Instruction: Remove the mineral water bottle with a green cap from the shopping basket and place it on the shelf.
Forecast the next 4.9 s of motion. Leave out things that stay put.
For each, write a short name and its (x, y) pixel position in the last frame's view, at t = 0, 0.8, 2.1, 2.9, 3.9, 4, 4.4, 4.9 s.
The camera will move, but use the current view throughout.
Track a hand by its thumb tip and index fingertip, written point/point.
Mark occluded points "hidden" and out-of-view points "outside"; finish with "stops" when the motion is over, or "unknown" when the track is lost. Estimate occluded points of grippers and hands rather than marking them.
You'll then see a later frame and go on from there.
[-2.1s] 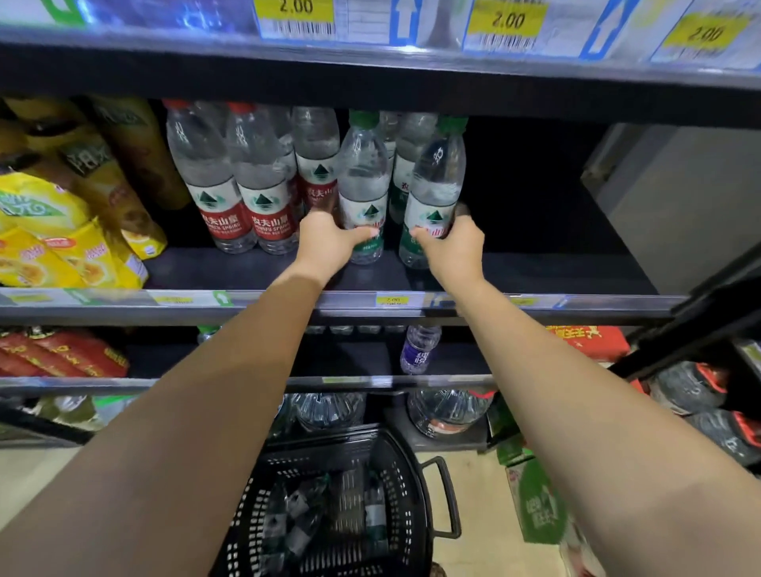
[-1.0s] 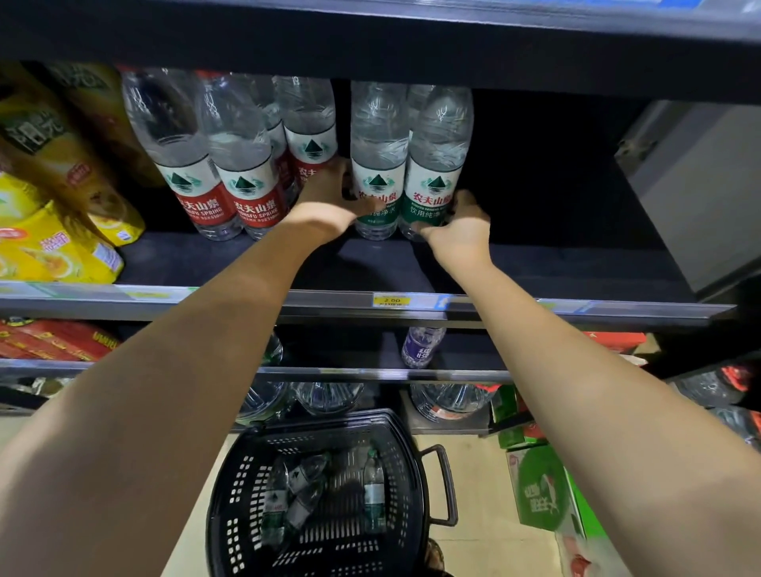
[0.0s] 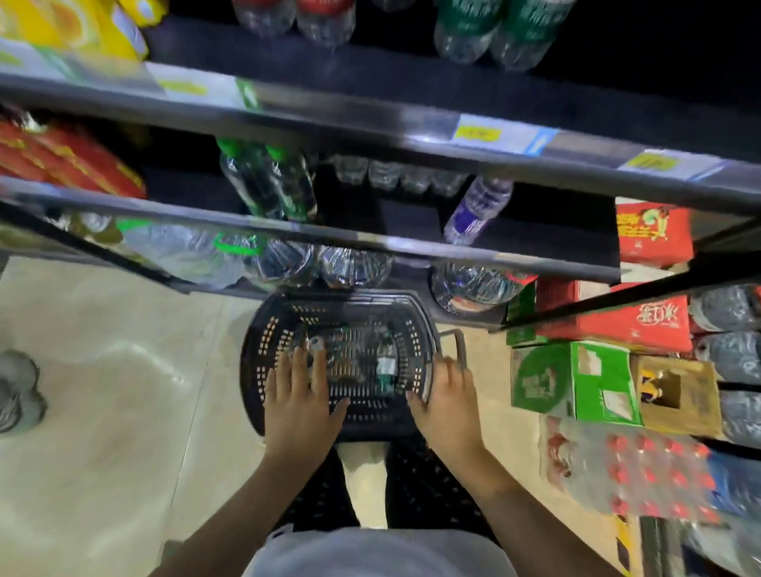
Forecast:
green-capped water bottle: (298, 341) (298, 341) (301, 368) (306, 410) outside outside outside outside
green-capped water bottle: (385, 362) (385, 362) (364, 363) (418, 369) (595, 26) (591, 13) (581, 4) (554, 22)
left hand: (348, 401)/(314, 362) (315, 396)/(287, 377) (320, 385)/(300, 385) (330, 447)/(310, 394) (544, 30)/outside (559, 10)/outside (532, 24)/outside (518, 78)/outside
right hand: (408, 393)/(434, 361) (374, 390)/(396, 372) (350, 383)/(354, 376) (397, 451)/(398, 381) (572, 106)/(591, 40) (571, 89)/(589, 18) (558, 56)/outside (540, 103)/(583, 2)

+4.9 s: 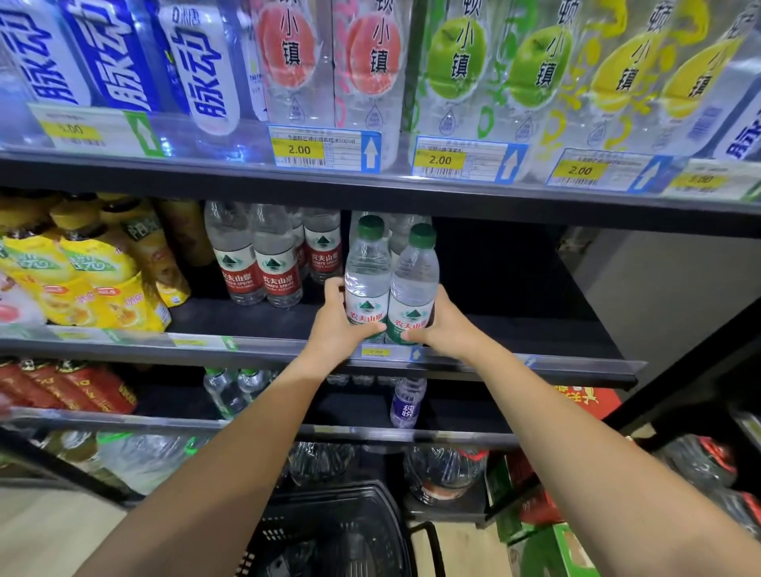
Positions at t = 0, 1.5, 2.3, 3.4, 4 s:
left hand: (386, 325)/(355, 287) (376, 316)/(346, 290) outside outside outside
right hand: (401, 337)/(415, 287) (397, 317)/(424, 306) outside/(389, 576) outside outside

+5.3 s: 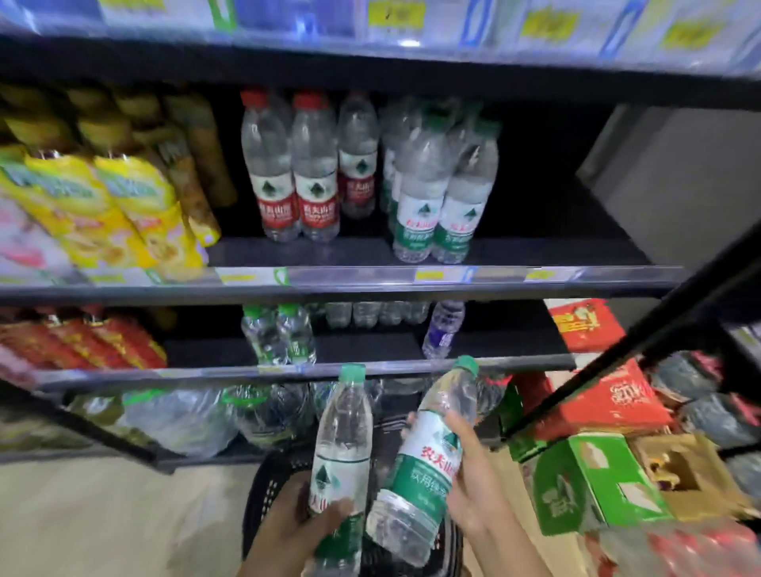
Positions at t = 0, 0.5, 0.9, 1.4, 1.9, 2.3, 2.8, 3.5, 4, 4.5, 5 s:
green-capped water bottle: (340, 476) (451, 371) (512, 326) (500, 316) (480, 309) (485, 291) (529, 269) (561, 204) (517, 199) (506, 195) (505, 191)
green-capped water bottle: (426, 462) (606, 355) (616, 222) (540, 189) (518, 181) (503, 169) (643, 122) (643, 122) (643, 122) hidden hidden
left hand: (358, 518)/(338, 472) (456, 403)/(450, 379) (520, 350)/(503, 336) (505, 339)/(491, 326) (492, 331)/(474, 328) (501, 313)/(476, 308) (538, 305)/(506, 288) (473, 231)/(407, 200) (448, 209)/(417, 194) (434, 207)/(403, 210) (440, 217)/(396, 202)
right hand: (437, 426)/(408, 422) (559, 336)/(564, 320) (595, 203)/(580, 207) (516, 198)/(517, 176) (490, 216)/(497, 203) (478, 200)/(487, 185) (534, 275)/(523, 260) (549, 205)/(546, 192) (500, 216)/(506, 202) (493, 227)/(502, 209) (492, 234)/(519, 209)

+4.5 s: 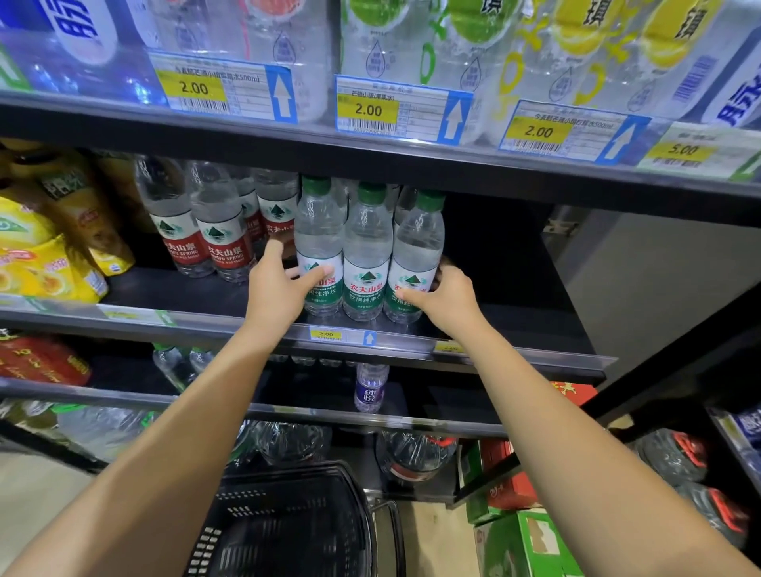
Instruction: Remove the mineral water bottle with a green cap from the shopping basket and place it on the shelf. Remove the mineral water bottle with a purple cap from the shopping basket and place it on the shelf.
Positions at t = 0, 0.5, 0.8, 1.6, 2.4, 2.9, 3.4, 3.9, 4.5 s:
left hand: (329, 267)/(292, 267) (329, 279)/(293, 255) (274, 343)/(238, 296) outside/(354, 566) outside unknown
right hand: (397, 293)/(416, 272) (395, 300)/(436, 274) (394, 367)/(443, 340) outside unknown

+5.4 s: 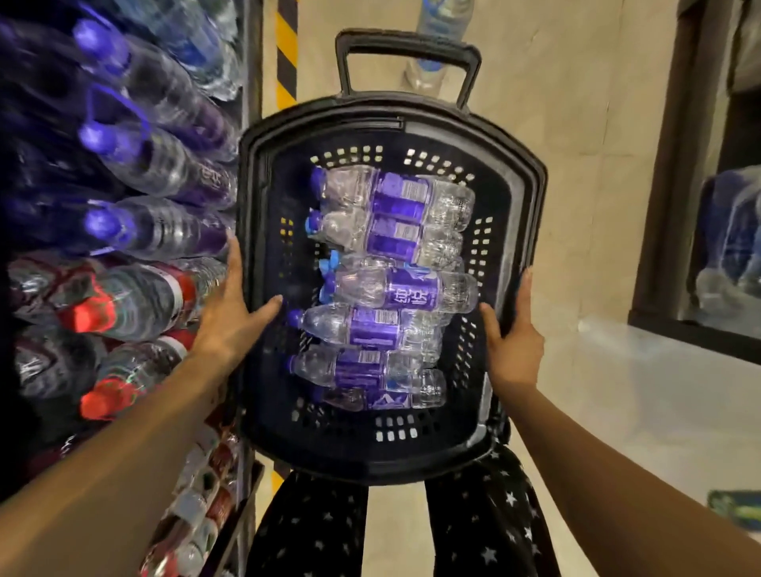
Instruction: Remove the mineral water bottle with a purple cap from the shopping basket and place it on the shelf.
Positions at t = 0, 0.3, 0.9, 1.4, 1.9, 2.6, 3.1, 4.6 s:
black shopping basket with purple-capped bottles: (386, 288) (386, 288) (387, 321) (404, 399) (430, 458) outside outside outside
left hand: (281, 296)/(226, 231) (275, 296)/(232, 229) (276, 323)/(233, 249) (282, 438)/(208, 377) (314, 543)/(213, 525) outside outside outside
right hand: (486, 303)/(533, 269) (484, 310)/(530, 268) (497, 328)/(534, 261) (524, 373)/(548, 289) (548, 408)/(546, 314) (546, 556)/(457, 515) outside outside

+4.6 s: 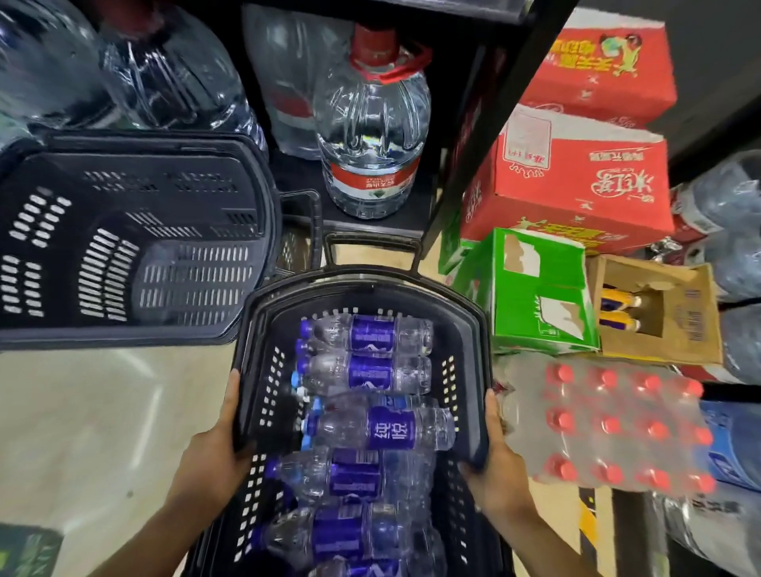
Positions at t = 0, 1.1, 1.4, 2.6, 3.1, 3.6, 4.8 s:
black shopping basket: (137, 238) (137, 238) (108, 236) outside (17, 266) stops
black shopping basket with purple-capped bottles: (360, 440) (358, 395) (351, 399) (287, 394) (250, 399) (273, 364) (308, 330)
left hand: (260, 442)/(229, 369) (246, 344)/(205, 301) (186, 328)/(173, 303) (43, 386)/(15, 342) (132, 474)/(65, 436) (149, 399)/(85, 365) (179, 382)/(134, 324)
right hand: (460, 462)/(493, 393) (442, 433)/(482, 378) (431, 441)/(476, 390) (303, 484)/(371, 486) (397, 401)/(460, 365) (420, 394)/(443, 355) (424, 413)/(470, 381)

